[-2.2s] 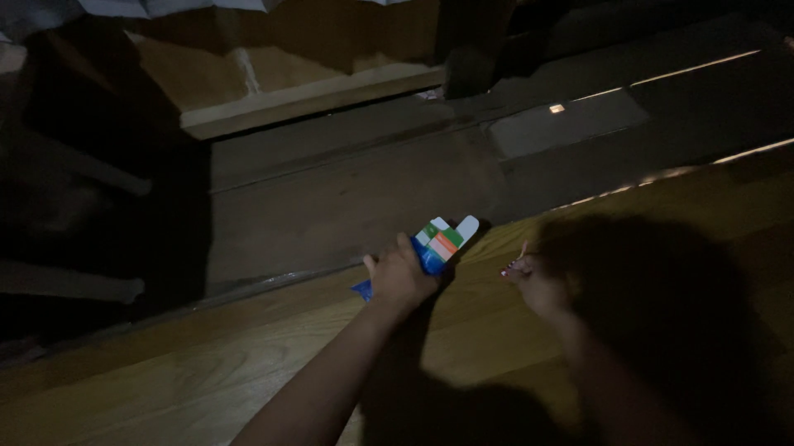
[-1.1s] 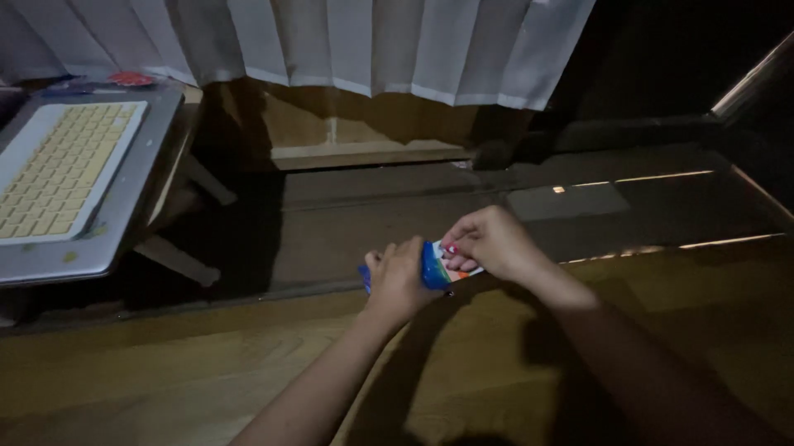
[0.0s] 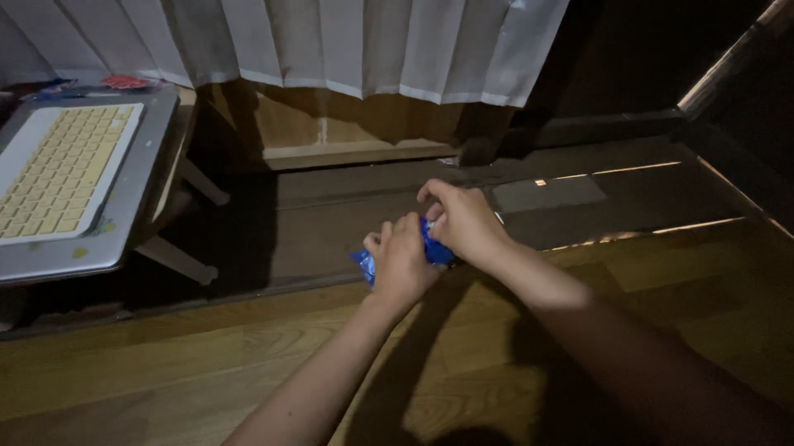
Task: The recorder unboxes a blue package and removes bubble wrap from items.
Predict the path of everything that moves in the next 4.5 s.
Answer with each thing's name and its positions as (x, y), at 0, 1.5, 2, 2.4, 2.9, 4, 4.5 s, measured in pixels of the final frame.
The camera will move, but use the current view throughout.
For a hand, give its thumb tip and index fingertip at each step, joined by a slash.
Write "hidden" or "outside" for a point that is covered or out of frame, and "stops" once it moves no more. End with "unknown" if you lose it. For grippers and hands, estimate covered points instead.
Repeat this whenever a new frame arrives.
blue plastic package with a small carton: (422, 249) (422, 238) (427, 232) (419, 216) (259, 120) hidden hidden
left hand: (440, 270)/(419, 225) (444, 257)/(420, 209) (448, 255)/(424, 210) (441, 234)/(418, 191) (289, 131)/(232, 80) unknown
right hand: (433, 228)/(422, 205) (447, 214)/(431, 179) (451, 220)/(451, 179) (430, 215)/(443, 161) (278, 109)/(268, 77) unknown

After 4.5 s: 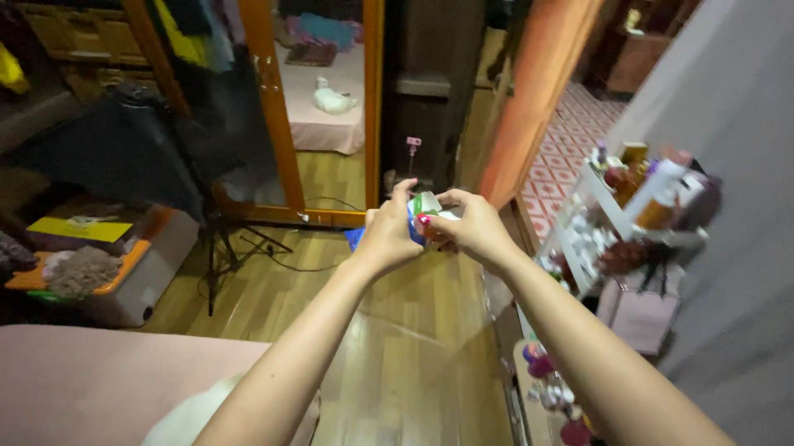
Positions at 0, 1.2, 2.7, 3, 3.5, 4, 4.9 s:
blue plastic package with a small carton: (409, 225) (255, 107) (130, 150) (108, 174) outside outside outside
left hand: (432, 238)/(412, 178) (271, 117)/(241, 85) (147, 144)/(114, 140) (125, 162)/(91, 169) outside outside outside
right hand: (428, 220)/(430, 209) (259, 98)/(256, 97) (123, 138)/(119, 148) (90, 163)/(89, 172) outside outside (28, 331)/(43, 323)

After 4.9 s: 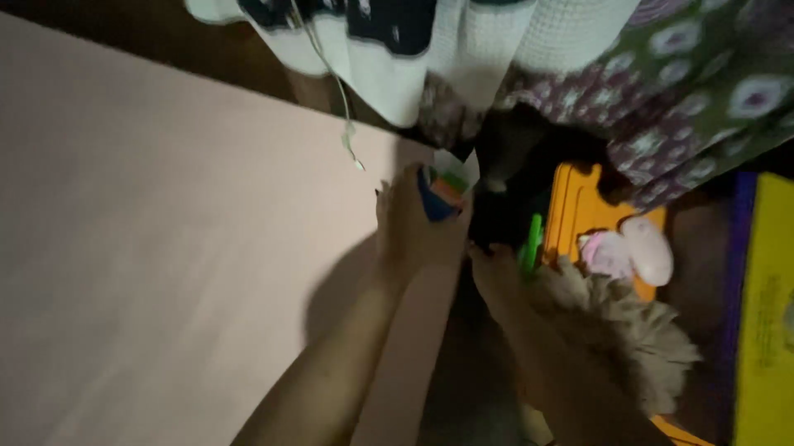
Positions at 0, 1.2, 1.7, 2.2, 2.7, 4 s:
blue plastic package with a small carton: (437, 195) (411, 167) (63, 186) hidden hidden hidden
crumpled black bubble wrap with white label: (502, 211) (496, 189) (429, 361) hidden hidden hidden
left hand: (468, 204)/(428, 166) (444, 170)/(403, 123) (163, 298)/(23, 30) unknown
right hand: (468, 246)/(492, 248) (474, 232)/(478, 250) (482, 223)/(500, 191) unknown

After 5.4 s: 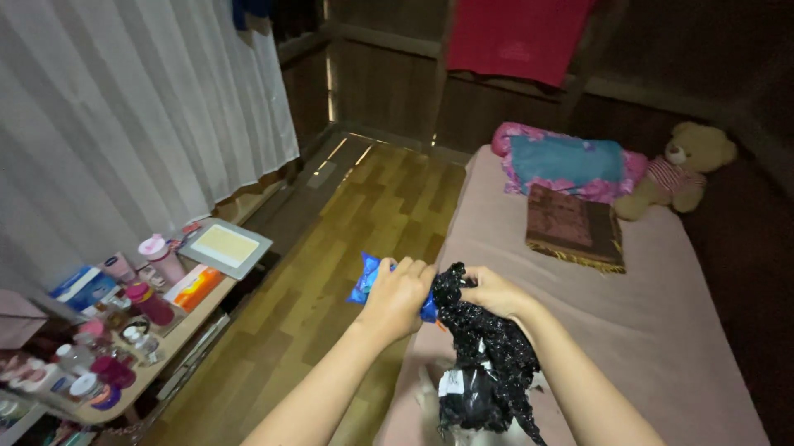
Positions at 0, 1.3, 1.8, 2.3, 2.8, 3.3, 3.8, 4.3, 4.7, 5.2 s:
blue plastic package with a small carton: (387, 287) (480, 258) (467, 259) (477, 265) (471, 271) (491, 271) (501, 284) (507, 281) (513, 285) (520, 282)
crumpled black bubble wrap with white label: (484, 357) (499, 369) (483, 370) (493, 373) (491, 371) (496, 366) (526, 380) (522, 380) (519, 369) (526, 365)
left hand: (415, 304)/(430, 280) (485, 302)/(477, 287) (471, 295)/(466, 286) (498, 316)/(497, 305) (504, 313)/(496, 310) (502, 293)/(501, 290) (535, 323)/(534, 317) (541, 326)/(541, 322) (537, 329)/(526, 315) (533, 330)/(535, 322)
right hand: (450, 294)/(445, 288) (504, 313)/(494, 305) (491, 311)/(483, 300) (500, 315)/(495, 315) (508, 310)/(505, 314) (518, 323)/(522, 307) (541, 327)/(556, 317) (543, 322)/(549, 330) (551, 329)/(533, 310) (547, 334)/(542, 325)

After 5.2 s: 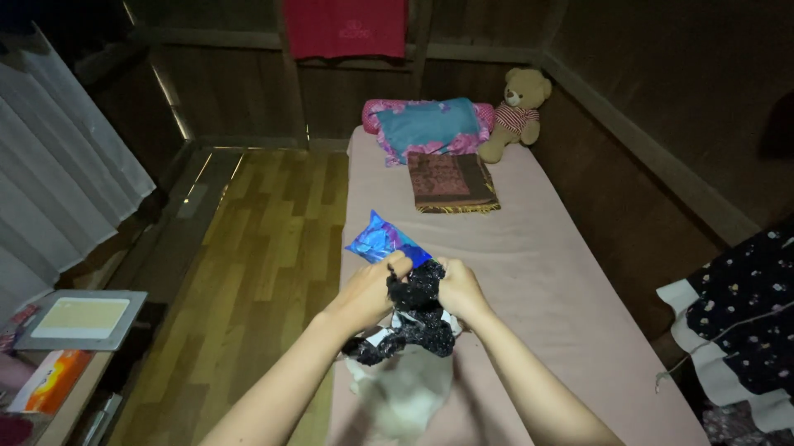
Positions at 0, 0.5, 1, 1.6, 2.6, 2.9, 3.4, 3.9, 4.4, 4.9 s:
blue plastic package with a small carton: (386, 244) (362, 248) (359, 245) (373, 252) (511, 325) (576, 407) outside outside hidden hidden
crumpled black bubble wrap with white label: (411, 316) (385, 318) (393, 321) (405, 334) (517, 435) outside outside outside outside outside
left hand: (404, 283)/(404, 275) (384, 281)/(387, 274) (384, 282)/(388, 276) (406, 294)/(411, 286) (532, 380)/(530, 377) outside outside unknown
right hand: (423, 282)/(419, 275) (404, 273)/(403, 270) (404, 282)/(395, 277) (415, 291)/(415, 295) (530, 400)/(524, 382) outside outside unknown

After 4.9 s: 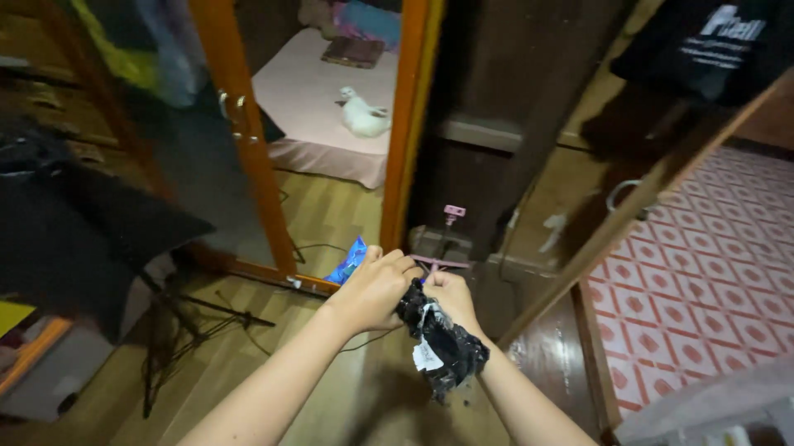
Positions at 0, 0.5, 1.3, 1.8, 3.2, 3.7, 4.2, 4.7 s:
blue plastic package with a small carton: (355, 264) (363, 287) (345, 285) (336, 302) (503, 270) (545, 294) (593, 344) (634, 364)
crumpled black bubble wrap with white label: (439, 342) (438, 357) (434, 350) (423, 364) (501, 343) (548, 347) (610, 422) outside
left hand: (403, 310)/(415, 281) (406, 337)/(417, 312) (389, 346)/(400, 316) (379, 368)/(393, 324) (494, 331)/(479, 314) (539, 320)/(522, 318) (594, 385)/(590, 374) (654, 422)/(642, 404)
right hand: (419, 285)/(427, 294) (422, 327)/(413, 324) (412, 328)/(412, 333) (409, 335)/(397, 339) (521, 324)/(521, 295) (538, 357)/(538, 335) (647, 416)/(599, 388) (641, 427)/(631, 412)

